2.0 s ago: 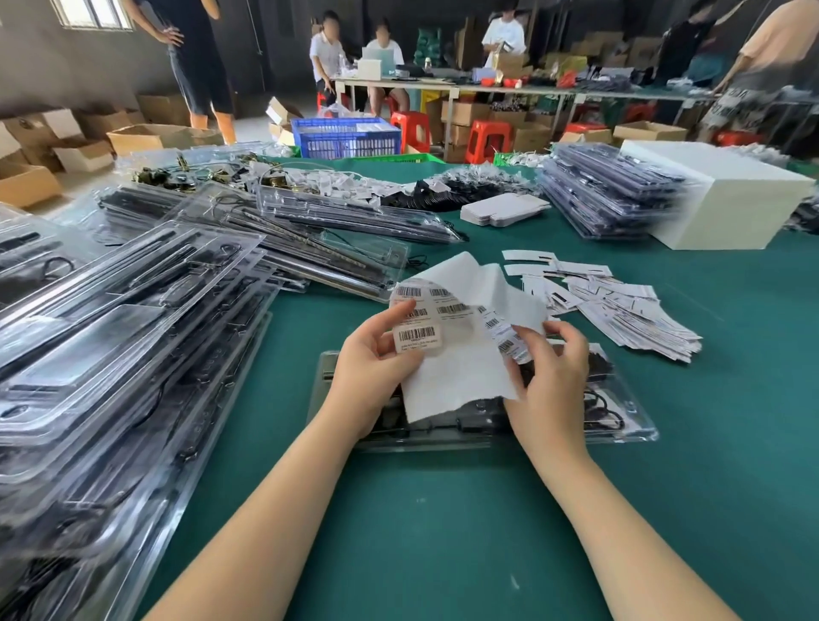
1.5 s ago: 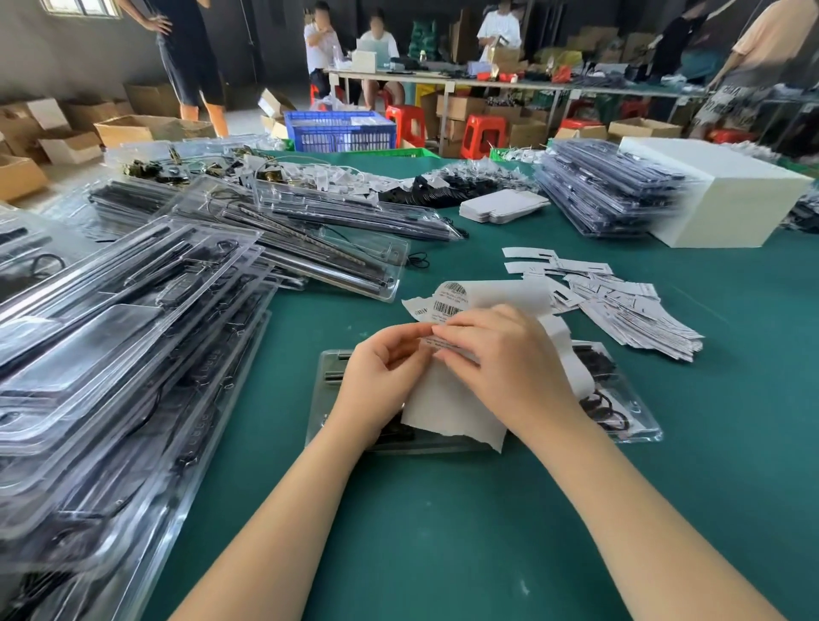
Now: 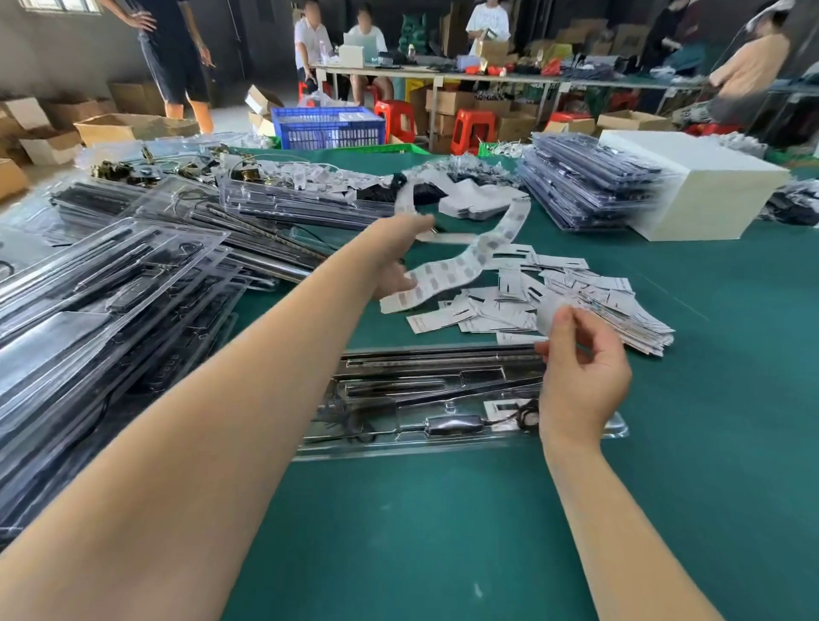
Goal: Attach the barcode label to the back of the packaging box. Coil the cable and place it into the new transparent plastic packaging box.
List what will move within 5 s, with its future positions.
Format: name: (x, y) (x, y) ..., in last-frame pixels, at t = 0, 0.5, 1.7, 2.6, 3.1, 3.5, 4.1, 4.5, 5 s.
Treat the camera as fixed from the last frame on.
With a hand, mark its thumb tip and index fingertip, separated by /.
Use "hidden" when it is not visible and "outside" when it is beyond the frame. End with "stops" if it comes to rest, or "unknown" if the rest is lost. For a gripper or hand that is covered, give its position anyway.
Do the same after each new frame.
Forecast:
barcode sticker backing sheet: (467, 250) (443, 253) stops
barcode sticker: (552, 311) (469, 330) (401, 396) (387, 395) (336, 375) (460, 342) (663, 288) stops
clear plastic package with black rods: (448, 397) (468, 388) (474, 380) (468, 382) (434, 347) (811, 226) (675, 315) stops
left hand: (438, 230)/(420, 229) (384, 437)/(382, 339) (379, 392)/(375, 348) (345, 365)/(340, 336) (270, 335)/(248, 311) (275, 341)/(274, 320) (285, 354)/(293, 326) (302, 337)/(314, 315) (324, 346)/(336, 341)
right hand: (571, 308)/(568, 308) (461, 338)/(463, 339) (385, 422)/(383, 386) (604, 369)/(619, 370) (586, 326)/(587, 323) outside (724, 245)/(785, 234) (301, 206)/(324, 195) (281, 197)/(285, 216)

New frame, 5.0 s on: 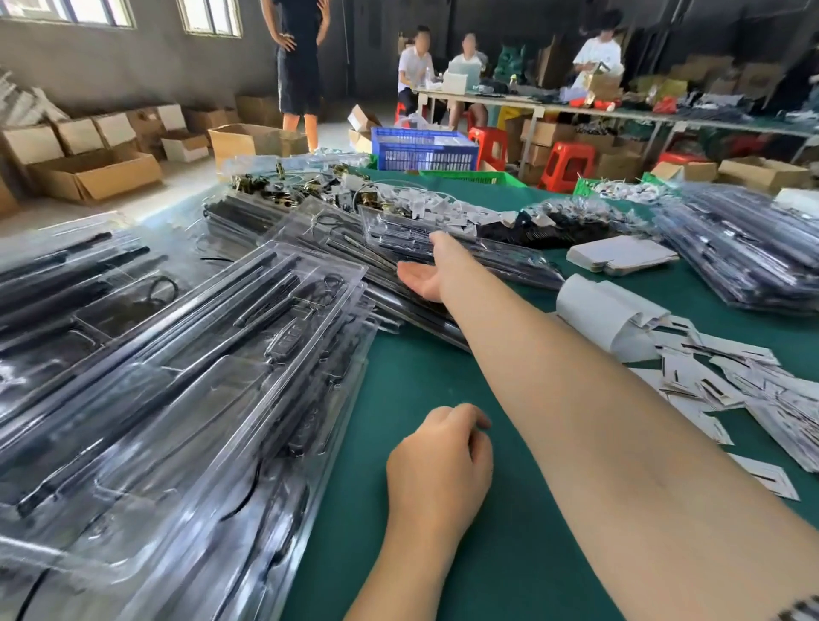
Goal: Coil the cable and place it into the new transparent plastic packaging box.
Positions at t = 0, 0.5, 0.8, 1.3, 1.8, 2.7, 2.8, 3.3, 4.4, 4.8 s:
clear plastic package with black rods: (463, 253) (449, 195) (537, 192) (691, 457) (661, 530) outside outside (746, 468) (496, 388) (508, 386)
black USB cable: hidden hidden hidden hidden hidden (642, 290) (521, 473) outside outside outside
left hand: (470, 425)/(480, 418) (465, 425)/(479, 415) (464, 425)/(478, 416) (479, 410)/(500, 406) (478, 397)/(484, 389) (429, 379)/(443, 369) (417, 372)/(442, 364) (571, 499)/(589, 508) (481, 450)/(478, 428) (485, 451)/(480, 421)
right hand: (422, 236)/(418, 253) (434, 191)/(425, 194) (583, 211)/(566, 216) (809, 522)/(736, 485) (798, 606)/(736, 551) outside outside (751, 438)/(723, 391) (569, 481)/(588, 435) outside/(666, 510)

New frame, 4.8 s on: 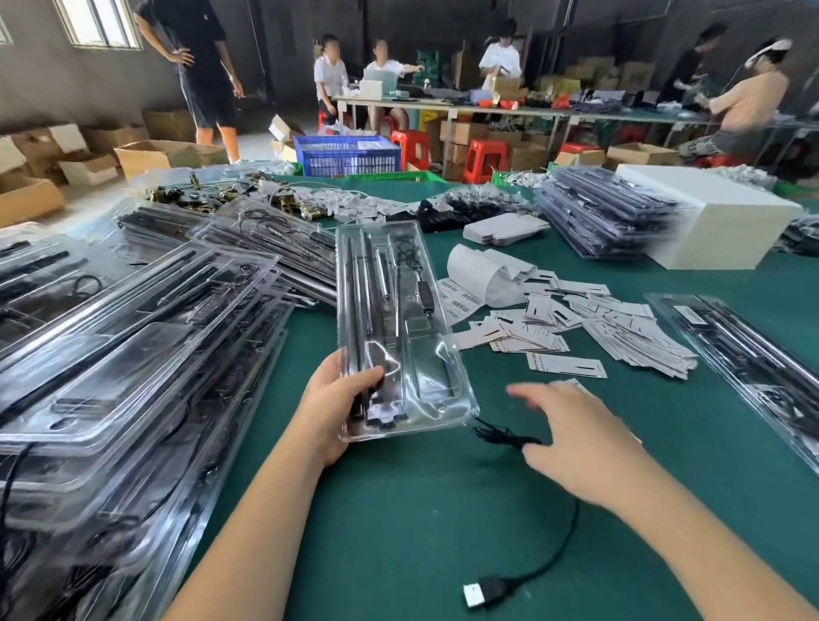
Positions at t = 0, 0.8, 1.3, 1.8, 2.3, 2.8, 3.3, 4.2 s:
black USB cable: (531, 448) (522, 453) (522, 453) (522, 453) (522, 453) (522, 453) (531, 414) (536, 337)
left hand: (380, 375)/(377, 355) (387, 369)/(373, 348) (392, 376)/(382, 346) (391, 374)/(379, 345) (394, 377)/(383, 347) (374, 375)/(348, 330) (481, 427)/(480, 402) (505, 365)/(520, 348)
right hand: (524, 448)/(503, 387) (448, 355)/(452, 352) (457, 366)/(461, 370) (462, 360)/(465, 365) (457, 364)/(465, 370) (541, 496)/(555, 472) (567, 391)/(573, 396) (570, 349)/(564, 352)

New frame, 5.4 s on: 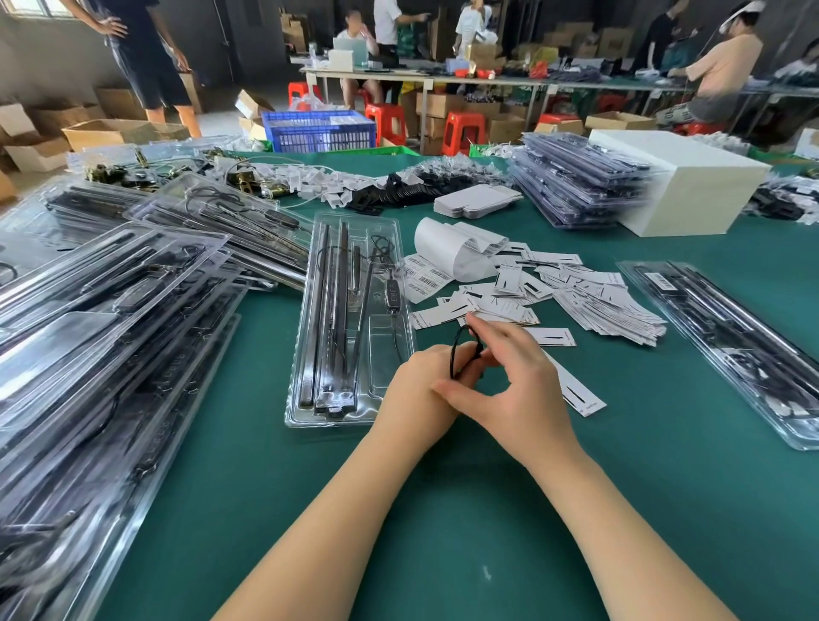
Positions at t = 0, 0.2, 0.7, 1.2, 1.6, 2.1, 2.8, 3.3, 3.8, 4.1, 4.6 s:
black USB cable: (463, 348) (484, 340) (488, 359) (501, 347) (507, 337) (462, 358) (443, 360) (451, 347) (459, 349) (475, 351) (479, 348)
left hand: (482, 358)/(473, 372) (484, 365)/(487, 356) (473, 369)/(480, 341) (474, 371)/(491, 352) (473, 370)/(487, 352) (455, 354)/(469, 361) (446, 337)/(465, 341) (452, 349)/(471, 337) (449, 357)/(477, 334) (460, 365)/(480, 333) (456, 369)/(445, 309)
right hand: (439, 379)/(463, 316) (472, 343)/(485, 317) (497, 335)/(505, 326) (517, 327)/(520, 307) (539, 320)/(558, 293) (482, 364)/(472, 359) (467, 371)/(445, 334) (455, 362)/(464, 350) (457, 360)/(465, 347) (468, 362)/(456, 356) (469, 352)/(455, 368)

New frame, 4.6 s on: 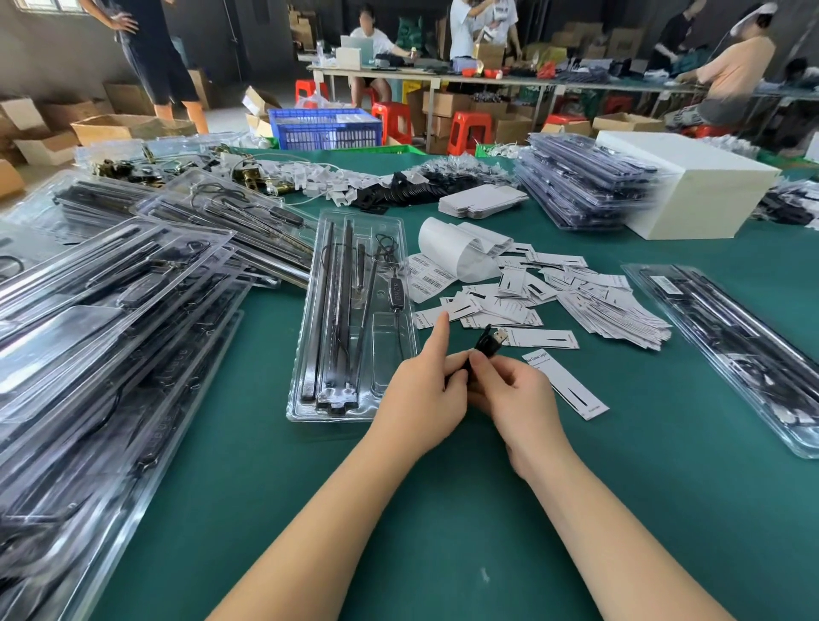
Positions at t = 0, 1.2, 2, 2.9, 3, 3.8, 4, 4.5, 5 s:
black USB cable: (481, 350) (468, 358) (424, 351) (421, 357) (419, 358) (400, 372) (398, 372) (400, 369) (398, 361)
left hand: (458, 370)/(448, 309) (420, 421)/(395, 363) (410, 408)/(381, 357) (397, 398)/(382, 362) (398, 398)/(385, 363) (405, 402)/(384, 363) (405, 406)/(386, 371) (407, 407)/(389, 381) (415, 414)/(387, 372)
right hand: (471, 353)/(456, 369) (463, 346)/(453, 354) (412, 344)/(412, 356) (410, 342)/(433, 356) (407, 346)/(435, 358) (404, 349)/(422, 385) (409, 352)/(423, 385) (397, 345)/(412, 370) (415, 381)/(404, 348)

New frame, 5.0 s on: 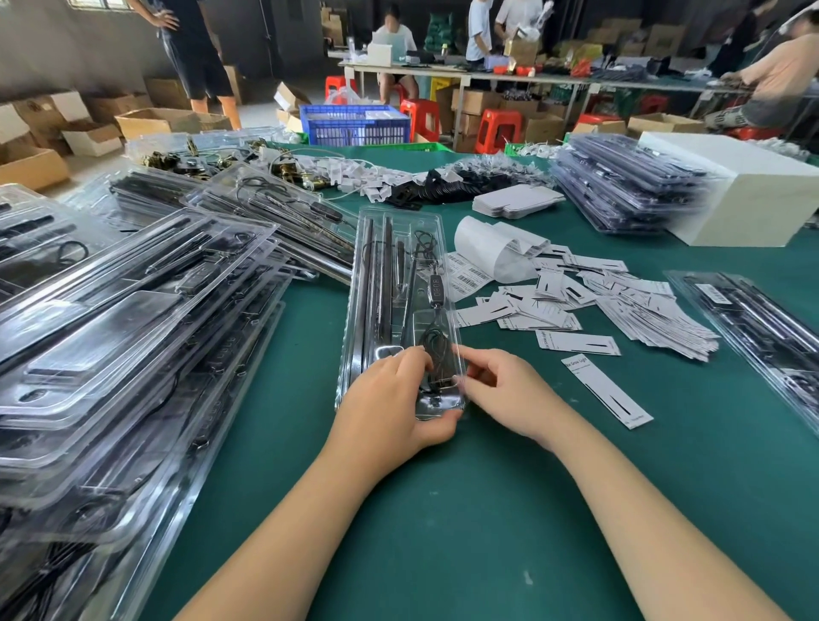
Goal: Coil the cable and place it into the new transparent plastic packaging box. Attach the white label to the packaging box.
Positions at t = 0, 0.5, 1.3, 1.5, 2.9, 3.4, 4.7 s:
black USB cable: (438, 359) (438, 352) (440, 358) (439, 362) (440, 366) (440, 362) (441, 381)
white slotted paper label: (607, 391) (607, 391) (520, 380) (487, 381) (473, 349) (502, 391) (445, 348)
left hand: (455, 413)/(428, 369) (463, 419)/(425, 337) (455, 409)/(428, 351) (453, 408)/(427, 357) (448, 407)/(426, 364) (437, 407)/(430, 373) (437, 411)/(423, 386)
right hand: (453, 379)/(443, 346) (480, 384)/(475, 362) (515, 366)/(510, 373) (487, 370)/(484, 376) (468, 339)/(468, 343) (494, 379)/(492, 385) (453, 338)/(452, 339)

